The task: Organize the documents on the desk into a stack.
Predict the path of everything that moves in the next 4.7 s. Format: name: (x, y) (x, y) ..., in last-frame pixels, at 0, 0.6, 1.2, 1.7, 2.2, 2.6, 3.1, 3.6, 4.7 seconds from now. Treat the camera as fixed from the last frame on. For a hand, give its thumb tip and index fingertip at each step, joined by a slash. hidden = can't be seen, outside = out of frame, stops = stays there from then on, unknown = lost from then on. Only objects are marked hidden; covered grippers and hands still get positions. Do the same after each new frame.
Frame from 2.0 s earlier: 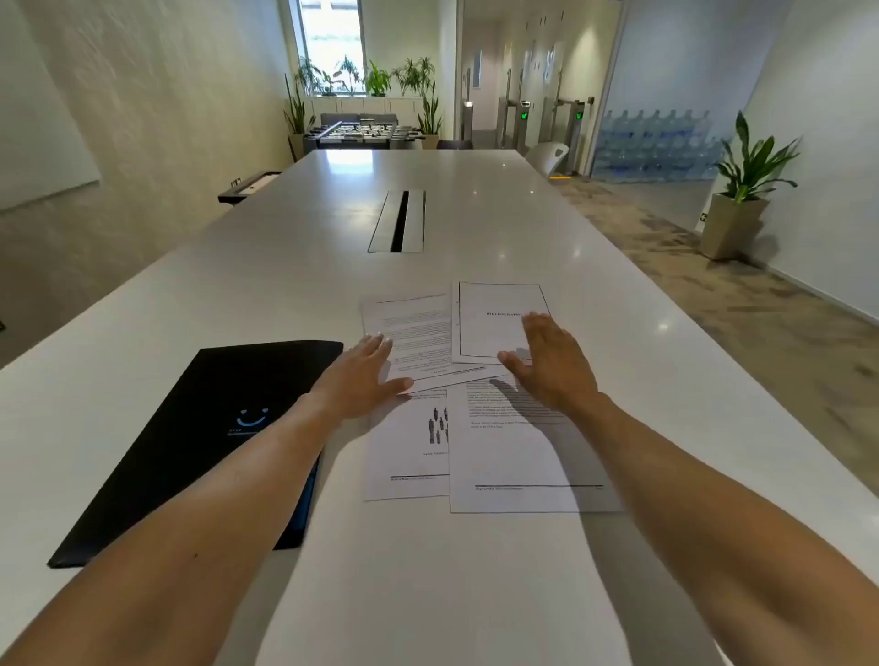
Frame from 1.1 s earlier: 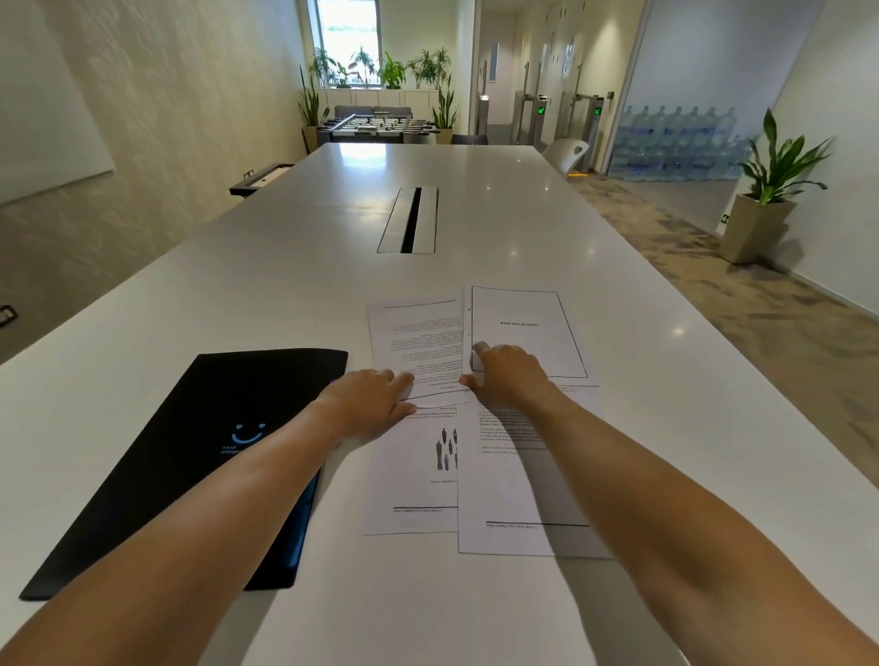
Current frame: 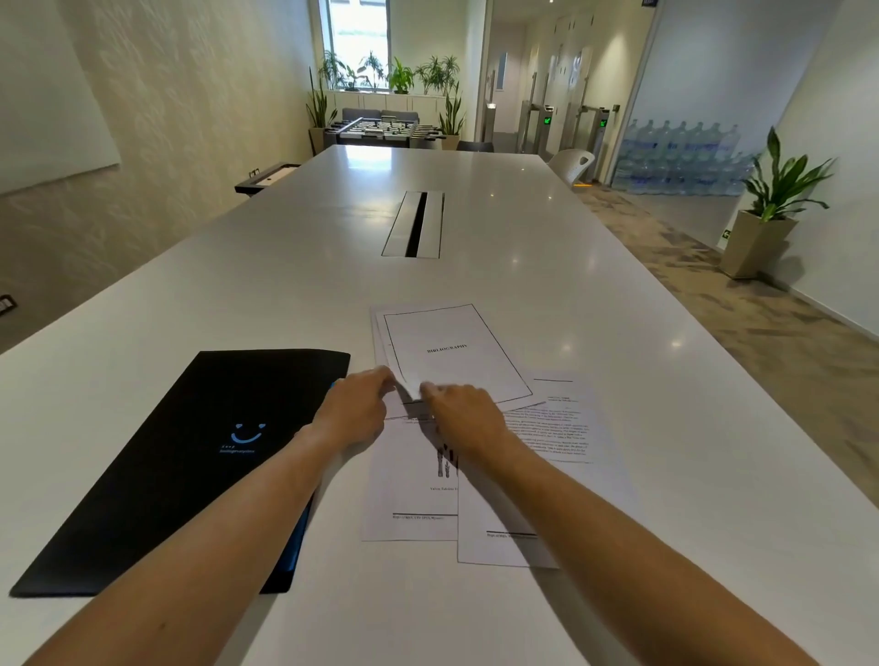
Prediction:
white bibliography title sheet: (450, 353) (446, 355) (446, 354) (444, 354) (438, 352) (441, 353) (539, 324) (542, 393) (568, 363)
white printed text sheet: (380, 346) (378, 342) (377, 341) (376, 342) (373, 341) (374, 339) hidden hidden (479, 362)
white sheet with black illustrations: (423, 456) (423, 456) (423, 456) (423, 456) (423, 456) (423, 456) (423, 456) (438, 442) (408, 371)
left hand: (379, 391)/(393, 381) (413, 390)/(397, 384) (412, 392)/(397, 387) (412, 392)/(396, 385) (410, 391)/(397, 384) (410, 392)/(396, 386) (401, 386)/(380, 373) (437, 423)/(374, 382) (411, 345)/(377, 311)
right hand: (436, 406)/(431, 395) (495, 370)/(523, 366) (495, 371)/(531, 349) (479, 348)/(512, 348) (469, 348)/(468, 362) (501, 376)/(498, 370) (584, 389)/(600, 364) (589, 449)/(592, 429) (603, 430)/(615, 413)

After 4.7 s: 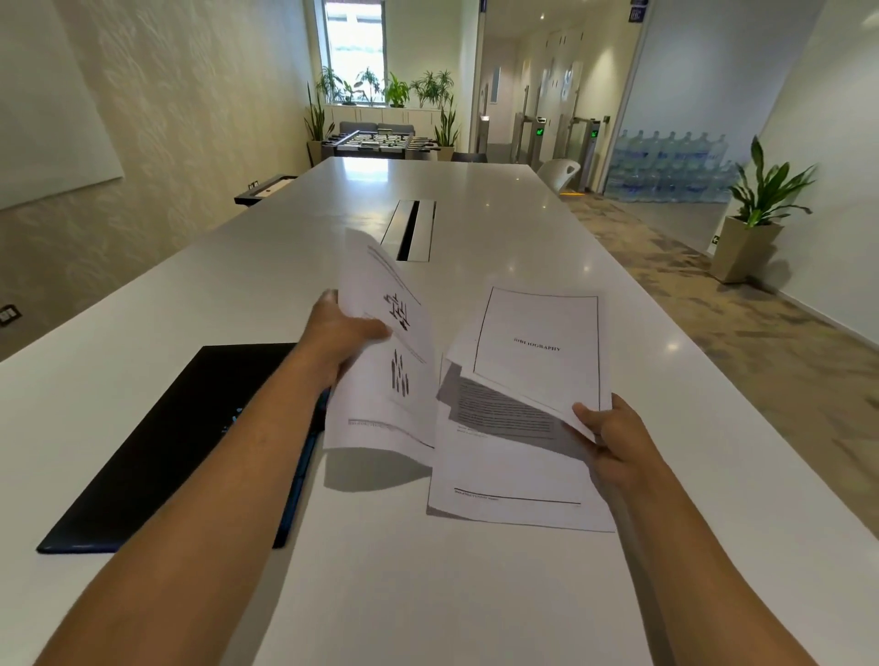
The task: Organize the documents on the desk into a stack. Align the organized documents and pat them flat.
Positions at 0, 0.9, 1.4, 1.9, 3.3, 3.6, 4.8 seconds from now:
white bibliography title sheet: (538, 349) (466, 403) (438, 407) (451, 417) (459, 422) (467, 380) (468, 346)
white printed text sheet: (459, 350) (390, 416) (362, 445) hidden hidden hidden hidden
white sheet with black illustrations: (389, 350) (370, 420) (356, 376) hidden hidden hidden hidden
white printed text sheet: (515, 446) (515, 446) (532, 392) (529, 392) hidden hidden hidden
left hand: (394, 331)/(365, 302) (386, 388)/(371, 384) (401, 403)/(356, 382) (411, 406)/(369, 376) (428, 397)/(388, 361) (430, 359)/(408, 324) (410, 347)/(385, 319)
right hand: (570, 408)/(581, 394) (521, 449)/(519, 427) (507, 421)/(521, 429) (529, 409)/(549, 407) (520, 442)/(538, 403) (514, 386)/(515, 362) (521, 382)/(545, 340)

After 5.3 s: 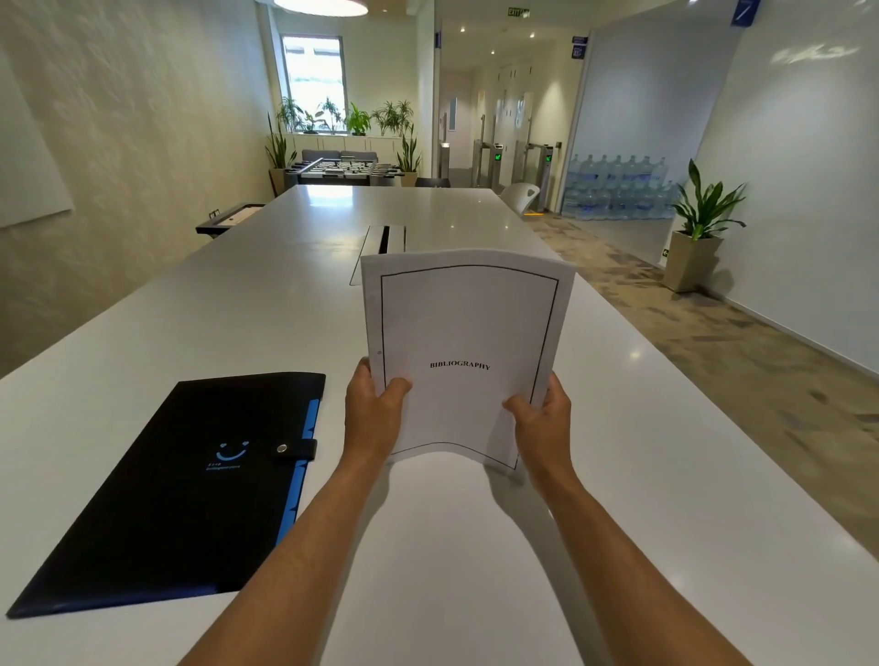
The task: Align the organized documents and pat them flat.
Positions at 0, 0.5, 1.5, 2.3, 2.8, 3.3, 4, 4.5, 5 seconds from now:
white bibliography title sheet: (461, 364) (457, 363) (463, 359) (471, 358) (466, 385) (464, 382) (474, 333) (440, 325) (470, 335)
left hand: (404, 376)/(396, 355) (407, 368)/(400, 352) (441, 406)/(427, 402) (388, 344)/(370, 324) (394, 384)/(374, 356) (390, 382)/(374, 358) (359, 337)/(366, 348) (398, 342)/(362, 322) (420, 330)/(401, 304)
right hand: (509, 401)/(510, 370) (503, 409)/(510, 383) (533, 404)/(546, 385) (558, 359)/(570, 331) (550, 397)/(552, 372) (542, 390)/(547, 374) (537, 380)/(548, 357) (511, 399)/(524, 379) (531, 314)/(543, 288)

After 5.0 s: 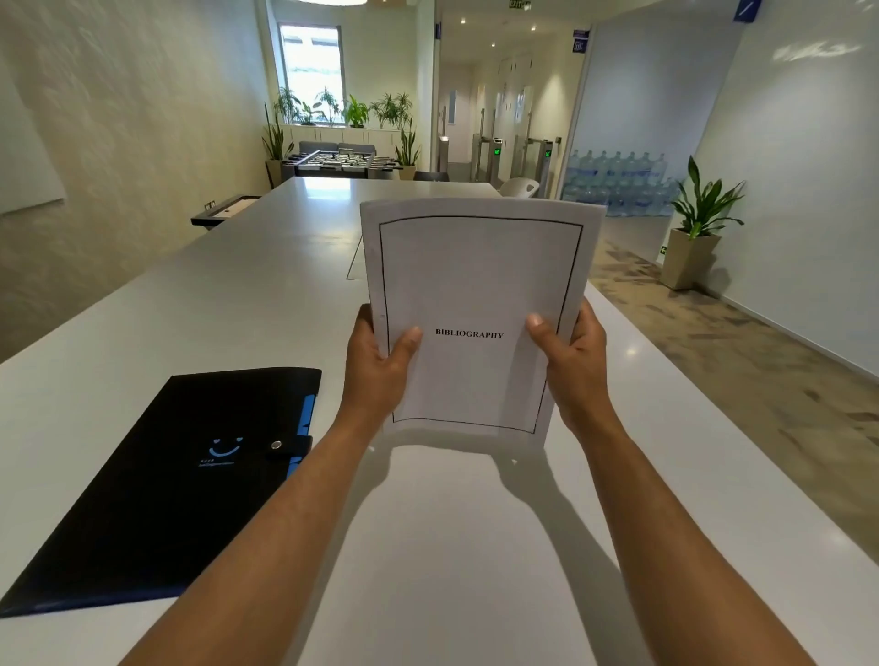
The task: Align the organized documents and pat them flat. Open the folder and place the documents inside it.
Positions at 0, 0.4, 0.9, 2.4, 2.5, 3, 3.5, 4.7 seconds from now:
white bibliography title sheet: (470, 332) (469, 357) (482, 364) (511, 438) stops
black folder with blue smiley: (180, 467) (180, 467) (180, 467) (188, 474) (188, 473) (235, 462) (257, 456) (272, 450)
left hand: (418, 326)/(399, 299) (424, 358)/(401, 331) (438, 366)/(409, 336) (266, 445)/(252, 417) (266, 452)/(254, 423) (307, 445)/(309, 428) (324, 445)/(322, 423) (371, 436)/(358, 419)
right hand: (532, 312)/(544, 285) (524, 355)/(536, 333) (544, 369)/(541, 353) (343, 431)/(349, 409) (320, 439)/(326, 419) (329, 438)/(341, 429) (330, 436)/(339, 430) (399, 407)/(405, 408)

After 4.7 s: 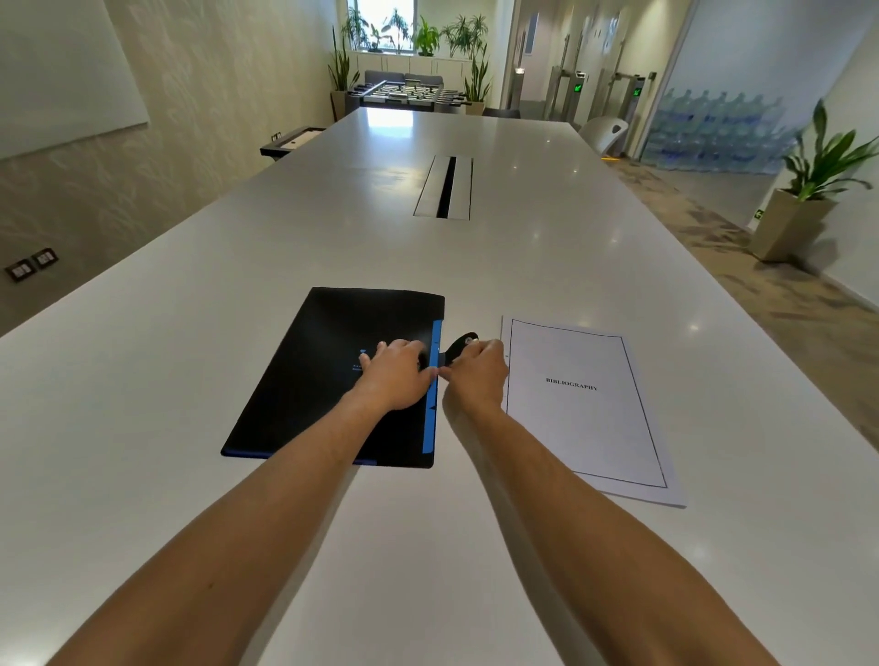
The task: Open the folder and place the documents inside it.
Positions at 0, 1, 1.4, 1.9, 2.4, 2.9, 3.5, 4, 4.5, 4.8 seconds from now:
white bibliography title sheet: (573, 389) (573, 389) (573, 389) (573, 389) (573, 389) (570, 389) (570, 389) (568, 390) (574, 390) (610, 334)
black folder with blue smiley: (350, 367) (394, 349) (423, 346) (422, 346) (416, 355) (418, 366) stops
left hand: (438, 369)/(425, 351) (448, 316)/(445, 311) (474, 310)/(429, 298) (458, 333)/(427, 279) (447, 326)/(451, 328) (509, 389)/(462, 364) (509, 403)/(464, 361) (507, 403)/(464, 363) (510, 399)/(465, 369) (461, 365)/(456, 367)
right hand: (466, 345)/(472, 347) (520, 342)/(513, 335) (532, 331)/(525, 322) (537, 326)/(529, 320) (533, 315)/(530, 317) (642, 386)/(663, 386) (638, 391)/(660, 411) (631, 392)/(642, 394) (648, 416)/(646, 404) (679, 369)/(675, 347)

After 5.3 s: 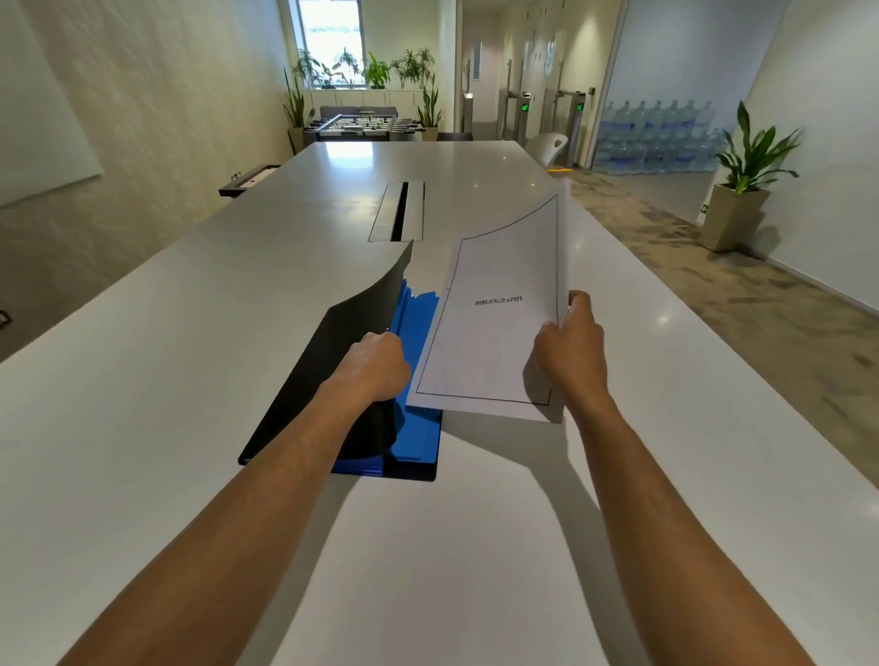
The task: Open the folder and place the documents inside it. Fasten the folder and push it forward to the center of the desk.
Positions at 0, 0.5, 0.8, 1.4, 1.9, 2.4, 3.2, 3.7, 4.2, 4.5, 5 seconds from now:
white bibliography title sheet: (500, 306) (448, 346) (450, 345) (439, 325) (436, 315) hidden hidden hidden hidden hidden hidden
black folder with blue smiley: (350, 379) (352, 378) (353, 376) (373, 372) (391, 375) (395, 382) (402, 384) (401, 385) (402, 384) (411, 383) (404, 354)
left hand: (397, 362)/(396, 366) (397, 359)/(398, 361) (398, 353)/(396, 358) (421, 353)/(419, 351) (437, 343)/(433, 348) (468, 367)/(473, 360) (456, 387)/(455, 360) (455, 387)/(454, 365) (435, 369)/(435, 358) (372, 367)/(343, 355) (347, 326)/(336, 321)
right hand: (560, 325)/(570, 292) (493, 354)/(497, 322) (504, 350)/(493, 326) (438, 350)/(456, 321) (412, 370)/(431, 349) (473, 363)/(475, 352) (467, 382)/(458, 366) (467, 381)/(462, 368) (478, 379)/(480, 365) (460, 380)/(476, 367) (460, 353)/(486, 335)

